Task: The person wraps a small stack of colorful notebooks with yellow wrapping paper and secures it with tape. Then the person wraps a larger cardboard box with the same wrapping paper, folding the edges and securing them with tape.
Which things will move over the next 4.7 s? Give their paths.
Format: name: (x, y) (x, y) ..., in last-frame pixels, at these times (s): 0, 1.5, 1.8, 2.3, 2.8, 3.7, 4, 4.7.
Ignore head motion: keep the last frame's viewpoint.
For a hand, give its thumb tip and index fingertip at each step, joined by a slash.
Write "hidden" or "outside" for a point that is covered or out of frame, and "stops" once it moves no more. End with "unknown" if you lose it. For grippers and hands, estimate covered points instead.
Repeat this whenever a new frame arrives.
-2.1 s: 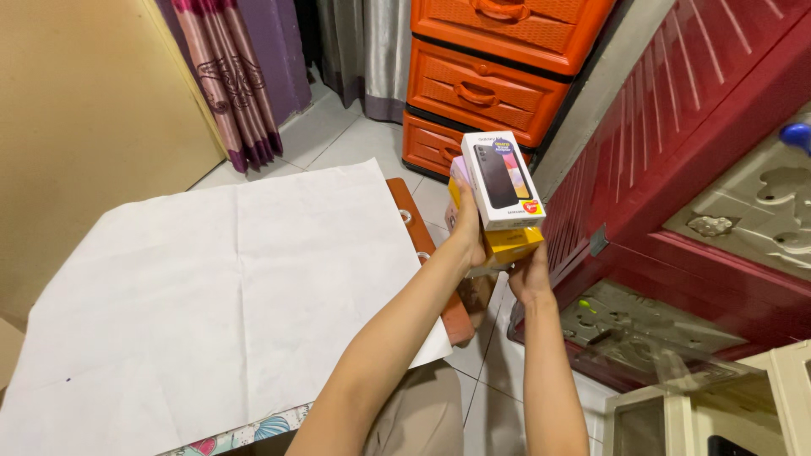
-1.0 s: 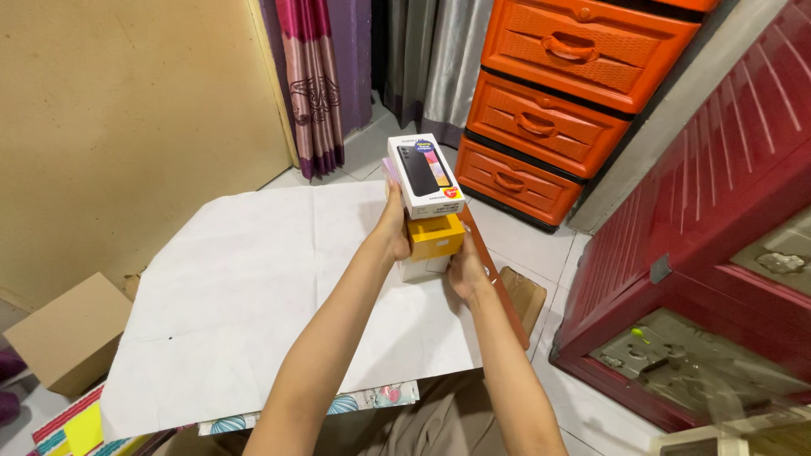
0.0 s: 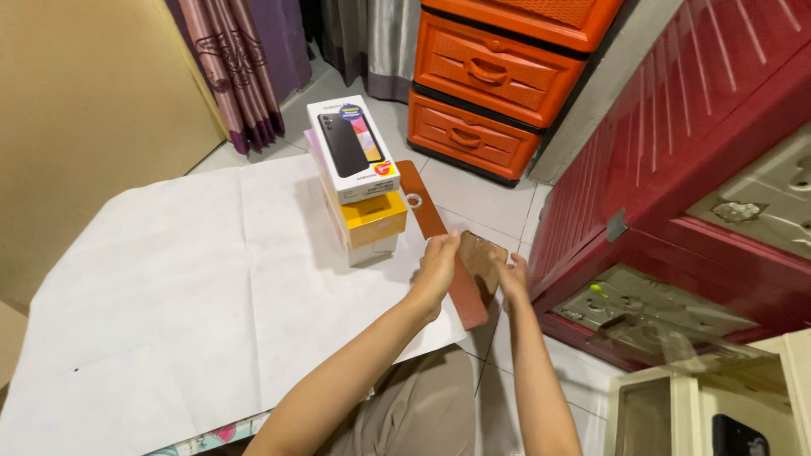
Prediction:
stack of small boxes topped by a white phone box: (357, 181) (357, 181) (357, 181) (357, 181) (357, 181) (353, 173) (349, 174) (478, 137)
taped brown cardboard box: (483, 261) (521, 257) (396, 342) (217, 254) stops
left hand: (453, 235)/(456, 242) (373, 265)/(395, 273) (260, 286)/(293, 286) (147, 274)/(189, 259) (132, 273)/(160, 253) (316, 188)/(312, 176) (310, 182)/(303, 167) (443, 148)/(435, 135)
right hand: (491, 254)/(512, 253) (513, 281)/(542, 196) (424, 385)/(405, 273) (214, 268)/(199, 193) (201, 255)/(207, 192) (405, 178)/(384, 178) (393, 190)/(378, 181) (519, 164)/(498, 155)

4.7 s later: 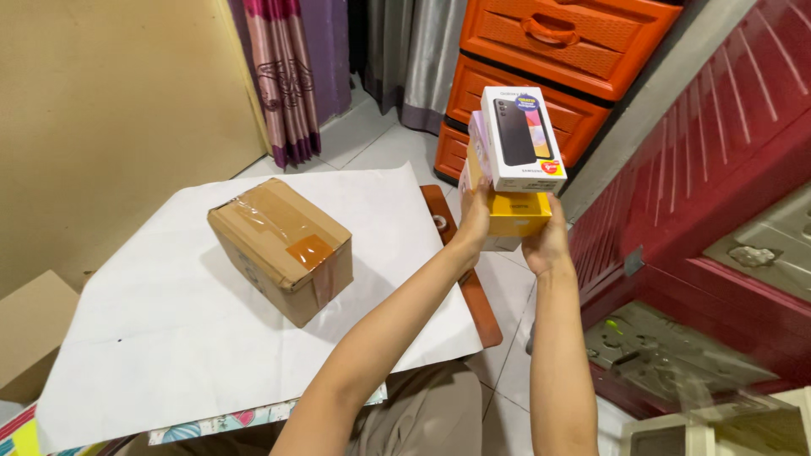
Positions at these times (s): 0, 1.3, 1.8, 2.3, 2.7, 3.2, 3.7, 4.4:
stack of small boxes topped by a white phone box: (514, 167) (525, 264) (531, 270) (529, 276) (529, 286) (523, 298) (522, 293) (469, 295)
left hand: (483, 175)/(474, 163) (492, 233)/(518, 269) (519, 239)/(525, 260) (533, 265)/(529, 273) (534, 274)/(531, 283) (532, 287)/(510, 287) (536, 265)/(516, 255) (189, 323)/(184, 307)
right hand: (551, 194)/(530, 185) (550, 296)/(538, 287) (552, 302)/(537, 292) (541, 312)/(536, 298) (537, 315)/(531, 301) (536, 319)/(522, 313) (541, 323)/(550, 313) (348, 262)/(356, 245)

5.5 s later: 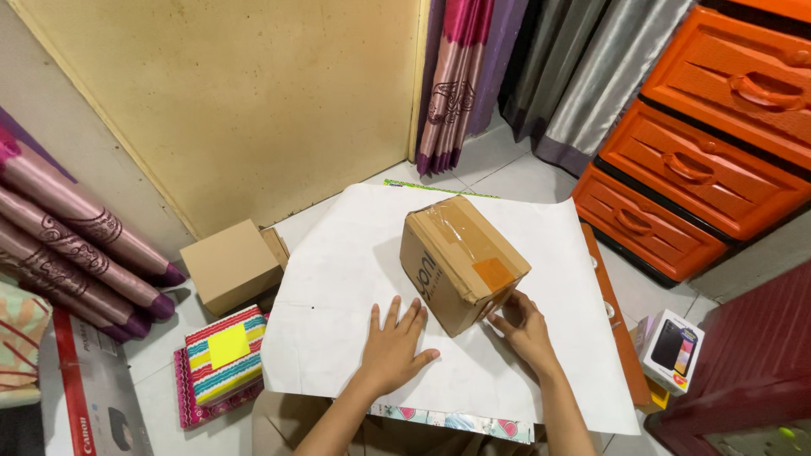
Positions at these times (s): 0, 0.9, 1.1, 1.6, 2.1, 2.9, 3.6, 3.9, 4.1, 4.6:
taped brown cardboard box: (461, 263) (457, 268) (458, 267) (458, 269) (462, 273) (455, 273) (466, 280) (440, 298) stops
yellow wrapping paper with white back: (444, 304) (448, 306) (448, 306) (442, 301) (448, 303) (454, 308) (420, 313) (428, 307) (432, 302) (435, 296)
left hand: (438, 352)/(422, 308) (422, 299)/(406, 272) (423, 296)/(407, 271) (399, 263)/(382, 235) (437, 268)/(440, 230) (435, 342)/(403, 276) (447, 316)/(426, 274) (427, 239)/(429, 236) (465, 234)/(446, 242) (451, 241)/(438, 243)
right hand: (492, 317)/(506, 294) (476, 341)/(482, 322) (477, 338)/(482, 319) (589, 335)/(619, 317) (615, 348)/(614, 352) (604, 310)/(622, 327) (520, 292)/(513, 276) (469, 300)/(474, 297) (450, 305)/(458, 302) (515, 389)/(565, 336)

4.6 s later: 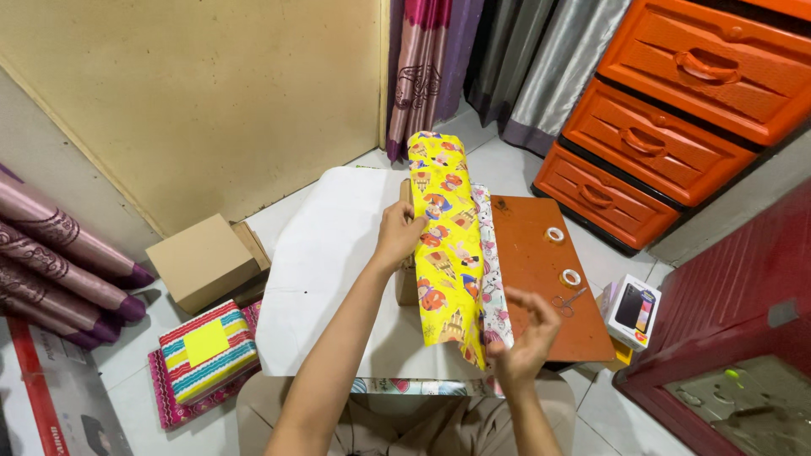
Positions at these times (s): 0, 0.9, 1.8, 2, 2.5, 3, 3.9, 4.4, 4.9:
taped brown cardboard box: (408, 260) (408, 260) (406, 254) (414, 252) (413, 248) (412, 248) (408, 239) (417, 244) (417, 244)
yellow wrapping paper with white back: (412, 272) (412, 271) (408, 271) (413, 272) (409, 275) (402, 278) (401, 278) (385, 275) (400, 282)
left hand: (425, 219)/(413, 222) (424, 220)/(421, 219) (417, 225)/(411, 187) (419, 224)/(406, 184) (412, 188)/(420, 193) (397, 209)/(407, 217) (431, 301)/(397, 236) (389, 258)/(372, 236) (392, 303)/(370, 258)
right hand: (487, 341)/(531, 291) (499, 359)/(506, 371) (441, 220)/(451, 194) (435, 210)/(438, 186) (435, 216)/(441, 189) (436, 218)/(441, 191) (439, 217)/(446, 188) (453, 341)/(481, 254) (522, 313)/(535, 291)

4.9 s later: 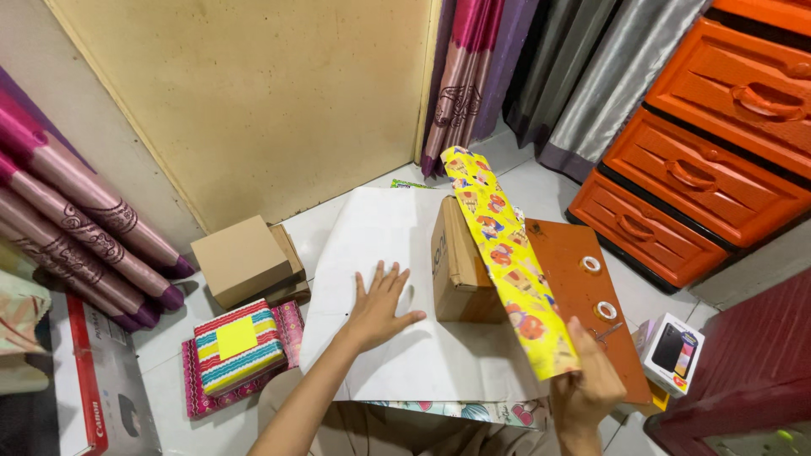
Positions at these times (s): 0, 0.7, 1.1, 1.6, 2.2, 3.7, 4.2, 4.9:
taped brown cardboard box: (466, 262) (466, 262) (466, 262) (508, 259) (501, 256) (450, 255) (458, 253) (458, 253)
yellow wrapping paper with white back: (433, 298) (492, 295) (488, 297) (474, 294) (459, 294) (448, 310) (464, 314) (467, 300)
left hand: (423, 317)/(403, 271) (462, 320)/(446, 281) (464, 297)/(438, 251) (499, 243)/(453, 225) (473, 244)/(439, 221) (410, 264)/(406, 249) (433, 275)/(409, 236) (520, 337)/(519, 322)
right hand: (560, 341)/(575, 320) (661, 343)/(660, 352) (643, 337)/(648, 343) (593, 358)/(603, 335) (567, 366)/(555, 343) (472, 302)/(489, 274) (535, 380)/(543, 319) (598, 343)/(601, 322)

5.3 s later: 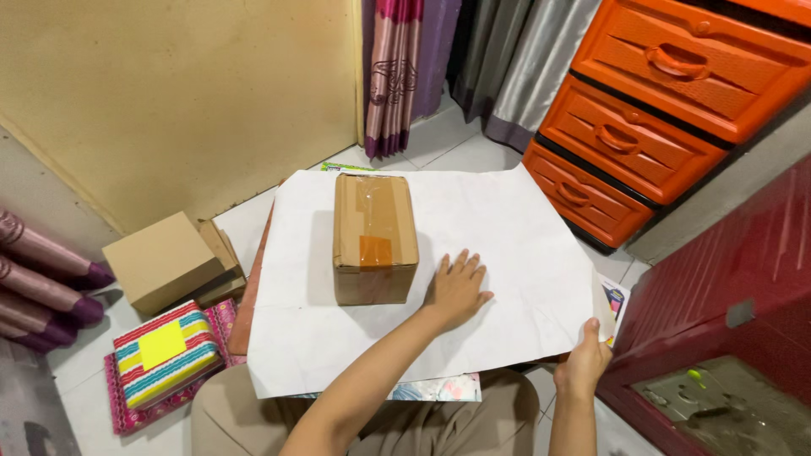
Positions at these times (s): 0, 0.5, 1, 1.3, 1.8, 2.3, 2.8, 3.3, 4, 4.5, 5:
yellow wrapping paper with white back: (421, 281) (415, 284) (399, 292) (394, 295) (389, 292) (390, 291) (390, 290) (390, 291) (391, 295) (386, 301) (387, 303)
left hand: (489, 294)/(481, 267) (488, 274)/(486, 248) (448, 249)/(459, 244) (436, 269)/(430, 242) (451, 294)/(443, 262) (466, 294)/(448, 263) (468, 298)/(439, 261) (468, 299)/(439, 261) (463, 301)/(438, 262) stops
right hand: (595, 321)/(587, 313) (574, 337)/(567, 329) (486, 356)/(479, 322) (482, 363)/(473, 327) (471, 368)/(460, 330) (486, 365)/(471, 329) (479, 364)/(467, 329) (476, 322)/(492, 281) (463, 237)/(477, 211) (450, 197)/(463, 180) (450, 218)/(466, 194)

